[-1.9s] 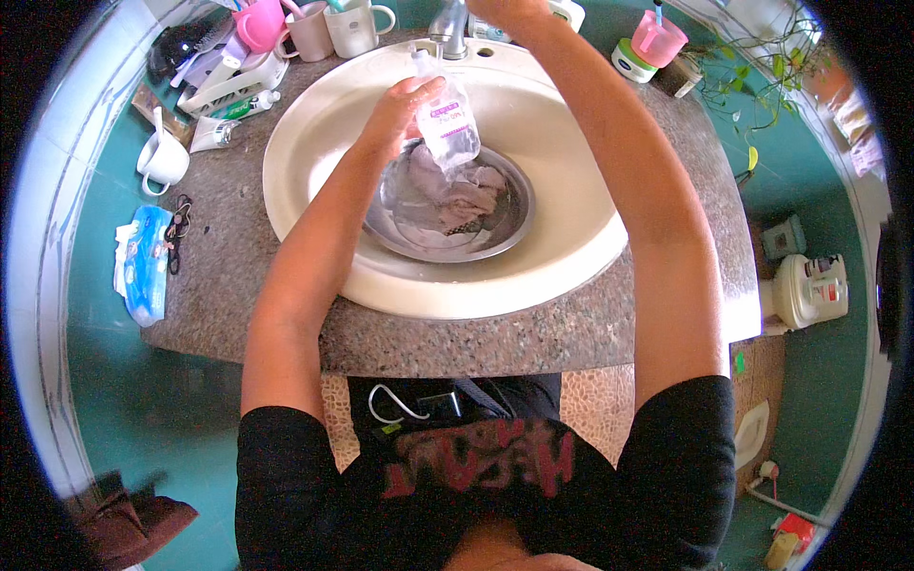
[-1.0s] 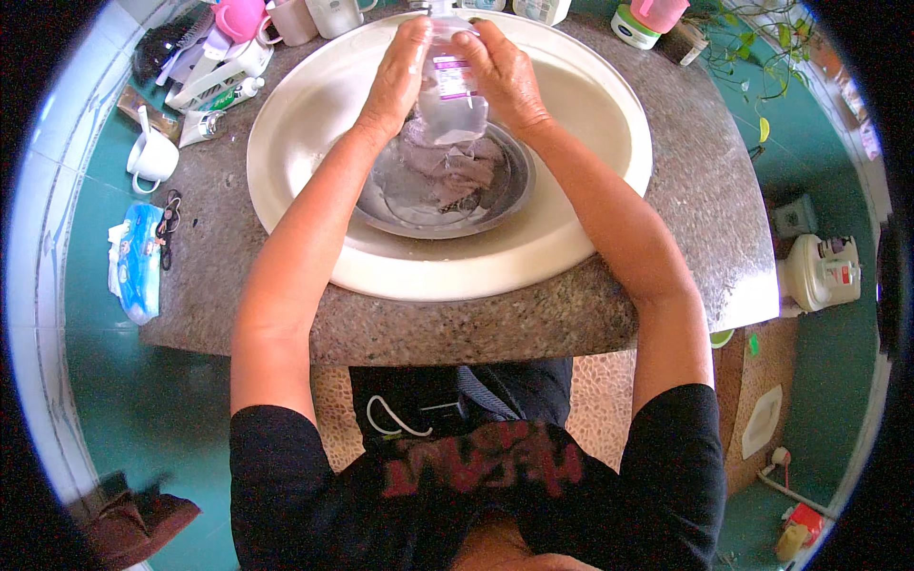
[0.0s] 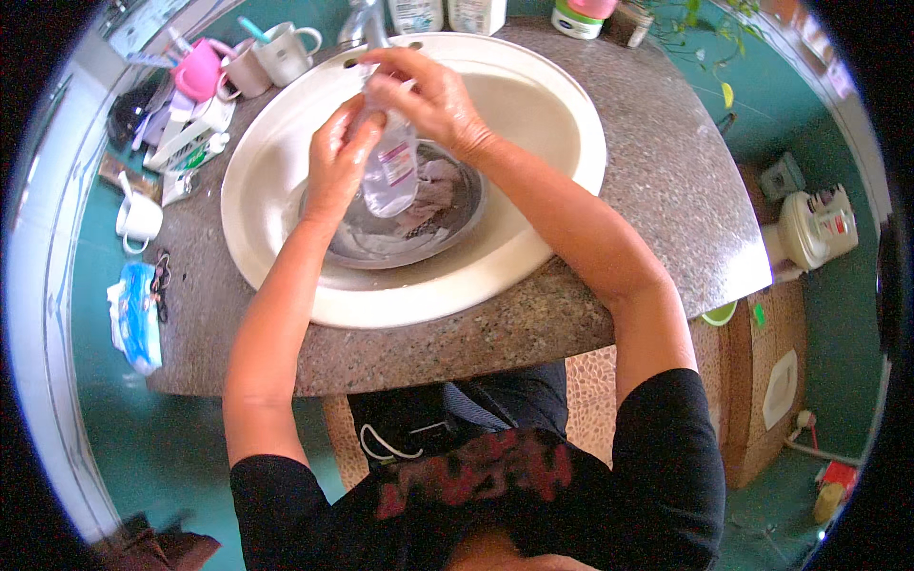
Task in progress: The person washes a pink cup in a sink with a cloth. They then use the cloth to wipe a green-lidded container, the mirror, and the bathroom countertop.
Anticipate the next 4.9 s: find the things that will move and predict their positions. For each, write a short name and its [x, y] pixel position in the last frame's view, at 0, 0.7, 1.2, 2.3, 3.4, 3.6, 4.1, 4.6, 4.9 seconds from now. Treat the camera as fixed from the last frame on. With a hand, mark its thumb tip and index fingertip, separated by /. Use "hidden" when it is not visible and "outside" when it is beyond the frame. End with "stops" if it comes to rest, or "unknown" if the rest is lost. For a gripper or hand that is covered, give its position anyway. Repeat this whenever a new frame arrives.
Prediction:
clear plastic pump bottle: [390, 160] [361, 135] outside [521, 12] stops
translucent pink cup: [590, 6] [590, 6] [590, 6] outside [582, 63] [638, 97] stops
blue toothbrush: hidden hidden hidden hidden [313, 116] [317, 114] [340, 108] [354, 137] [305, 148]
mauve-gray cloth: [428, 197] [428, 197] [428, 197] [428, 197] [428, 197] [428, 197] [428, 197] [428, 197] [406, 185]
left hand: [377, 116]/[379, 98] [309, 103]/[304, 79] [356, 117]/[342, 77] [379, 120]/[379, 93] [255, 121]/[298, 116] [261, 123]/[297, 116] [280, 127]/[309, 117] [313, 139]/[347, 129] [299, 130]/[327, 139]
right hand: [374, 84]/[368, 63] [364, 165]/[372, 117] [523, 6]/outside outside [588, 83]/[604, 73] [642, 95]/[650, 95] [464, 119]/[458, 109] [365, 80]/[362, 91] [373, 150]/[378, 137]

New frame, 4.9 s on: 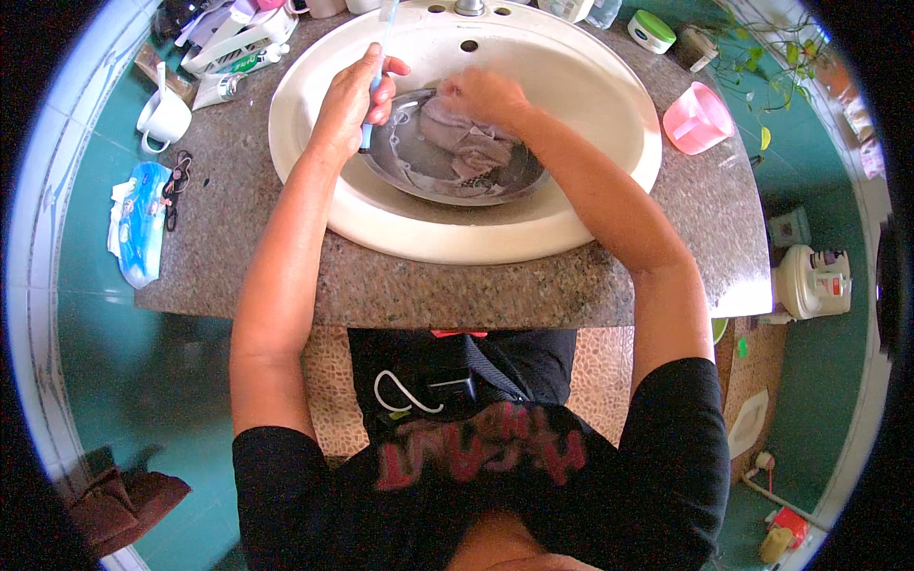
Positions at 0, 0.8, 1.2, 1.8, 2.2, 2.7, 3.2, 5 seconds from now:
translucent pink cup: [698, 118] [698, 118] [698, 118] [698, 118] [698, 118] [698, 118] [698, 118] [405, 45]
blue toothbrush: [377, 74] [398, 75] [393, 79] [393, 64] [393, 70] [354, 43] [334, 38] [319, 66]
mauve-gray cloth: [466, 136] [444, 108] [447, 125] [489, 93] [454, 96] [470, 139] [469, 145] [474, 67]
left hand: [383, 52]/[406, 69] [413, 84]/[410, 80] [410, 81]/[411, 76] [410, 70]/[403, 64] [410, 76]/[405, 71] [363, 50]/[364, 42] [382, 25]/[384, 11] [424, 56]/[430, 45]
right hand: [437, 95]/[442, 85] [426, 66]/[428, 50] [425, 58]/[427, 49] [483, 34]/[476, 32] [441, 54]/[440, 46] [436, 97]/[440, 81] [426, 109]/[421, 99] [444, 49]/[441, 30]

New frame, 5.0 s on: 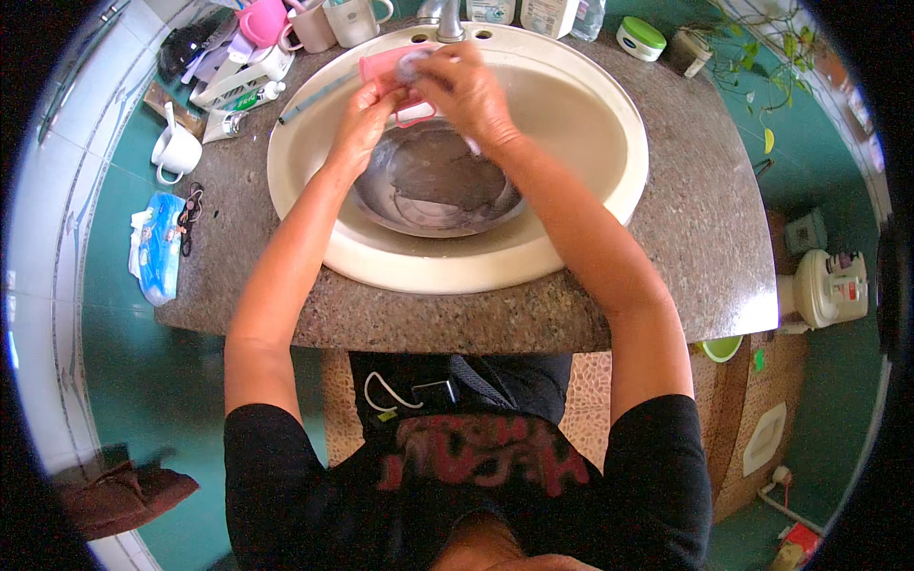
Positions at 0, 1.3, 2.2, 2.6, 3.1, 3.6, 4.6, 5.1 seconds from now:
translucent pink cup: [394, 77] [417, 81] [434, 143] [434, 143] [434, 143] [434, 143] [434, 143] [423, 137]
mauve-gray cloth: [443, 103] [499, 107] [511, 69] [518, 41] [485, 7] [492, 10] [496, 7] [511, 93]
left hand: [404, 91]/[411, 79] [385, 100]/[391, 75] outside outside outside outside outside [432, 175]/[419, 164]
right hand: [420, 85]/[416, 65] [503, 47]/[498, 49] [536, 12]/[531, 7] outside outside outside outside [510, 41]/[504, 42]

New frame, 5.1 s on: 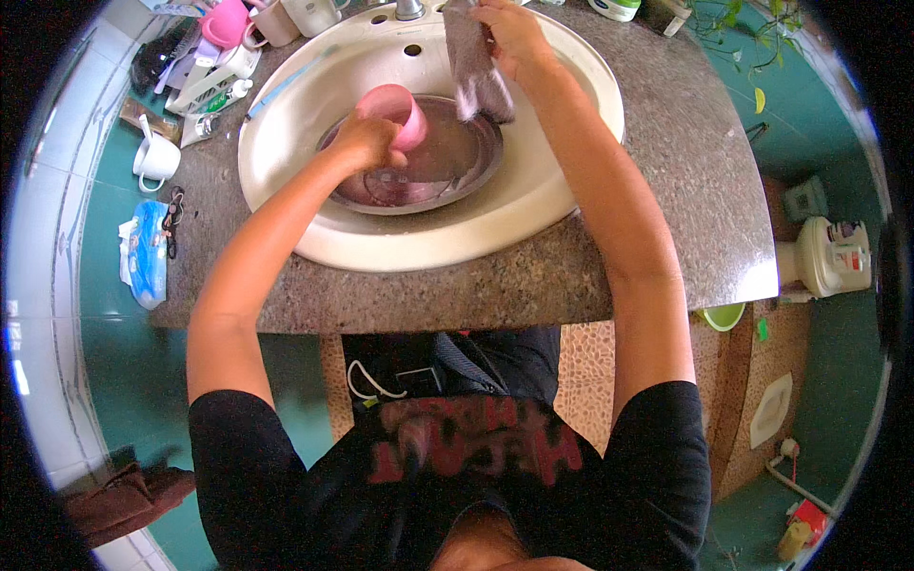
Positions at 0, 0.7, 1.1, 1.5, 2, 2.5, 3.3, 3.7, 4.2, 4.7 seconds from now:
translucent pink cup: [393, 117] [384, 72] [388, 66] [395, 66] [377, 61] [364, 55] [381, 74] [393, 79] [379, 98] [385, 72]
mauve-gray cloth: [476, 64] [437, 106] [440, 109] [449, 105] [429, 108] [419, 114] [454, 131] [454, 117] [451, 112] [445, 111]
left hand: [403, 154]/[390, 145] [409, 89]/[420, 79] [405, 101]/[413, 81] [411, 107]/[410, 99] [390, 89]/[399, 62] [373, 82]/[382, 45] [396, 114]/[403, 99] [392, 85]/[405, 85] [351, 74]/[388, 68] [411, 108]/[420, 82]
right hand: [470, 12]/[463, 14] [414, 45]/[421, 39] [428, 31]/[426, 22] [437, 27]/[438, 17] [429, 38]/[422, 26] [415, 54]/[400, 44] [414, 59]/[400, 48] [431, 45]/[420, 33] [426, 48]/[421, 34] [433, 39]/[428, 27]

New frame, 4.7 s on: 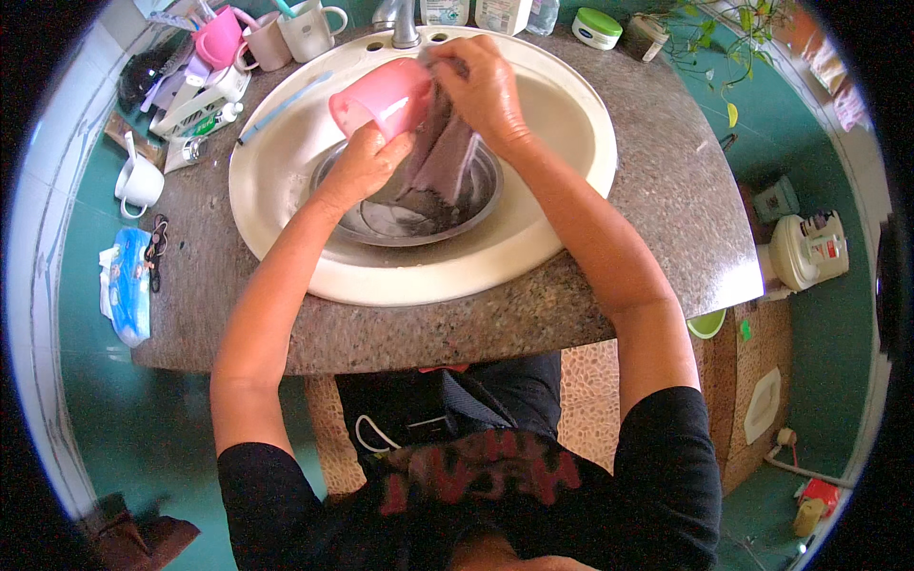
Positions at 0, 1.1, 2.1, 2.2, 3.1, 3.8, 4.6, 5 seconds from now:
translucent pink cup: [383, 100] [386, 93] [364, 66] [357, 64] [368, 73] [364, 98] [352, 108] [344, 102]
mauve-gray cloth: [446, 140] [451, 138] [454, 119] [464, 115] [420, 162] [431, 156] [422, 157] [420, 148]
left hand: [411, 137]/[418, 111] [396, 140]/[403, 133] [349, 85]/[357, 63] [350, 86]/[354, 63] [393, 110]/[399, 97] [311, 77]/[333, 71] [316, 81]/[337, 85] [304, 81]/[325, 75]
right hand: [436, 67]/[431, 55] [441, 68]/[434, 52] [472, 47]/[465, 39] [469, 48]/[464, 40] [395, 86]/[388, 74] [412, 74]/[409, 62] [390, 88]/[389, 73] [388, 93]/[385, 81]

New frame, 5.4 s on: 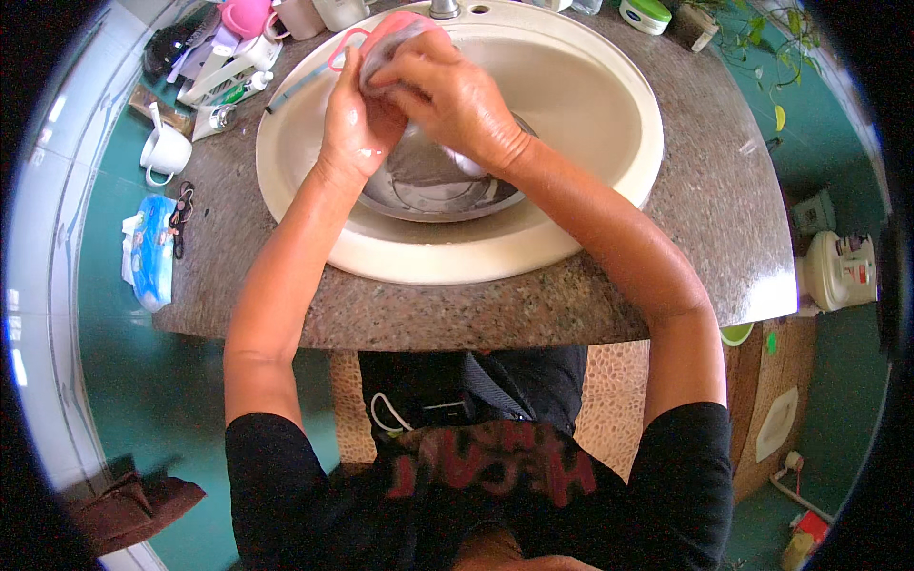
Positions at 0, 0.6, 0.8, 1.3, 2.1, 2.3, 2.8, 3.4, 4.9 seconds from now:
translucent pink cup: [388, 40] [398, 62] [384, 59] [397, 67] [422, 95] [409, 76] [409, 68] [413, 74] [411, 67]
mauve-gray cloth: [414, 93] [420, 43] [454, 144] [470, 141] [498, 114] [481, 112] [470, 124] [487, 127] [482, 112]
left hand: [349, 45]/[404, 29] [368, 46]/[418, 35] [376, 53]/[418, 48] [437, 105]/[434, 102] [384, 57]/[425, 38] [414, 61]/[434, 44] [439, 100]/[452, 80] [443, 108]/[439, 105] [441, 94]/[443, 77]
right hand: [400, 87]/[391, 78] [425, 67]/[414, 56] [426, 61]/[416, 52] [428, 65]/[416, 52] [462, 40]/[459, 26] [455, 45]/[451, 33] [466, 40]/[458, 30] [466, 43]/[456, 29] [472, 44]/[465, 36]

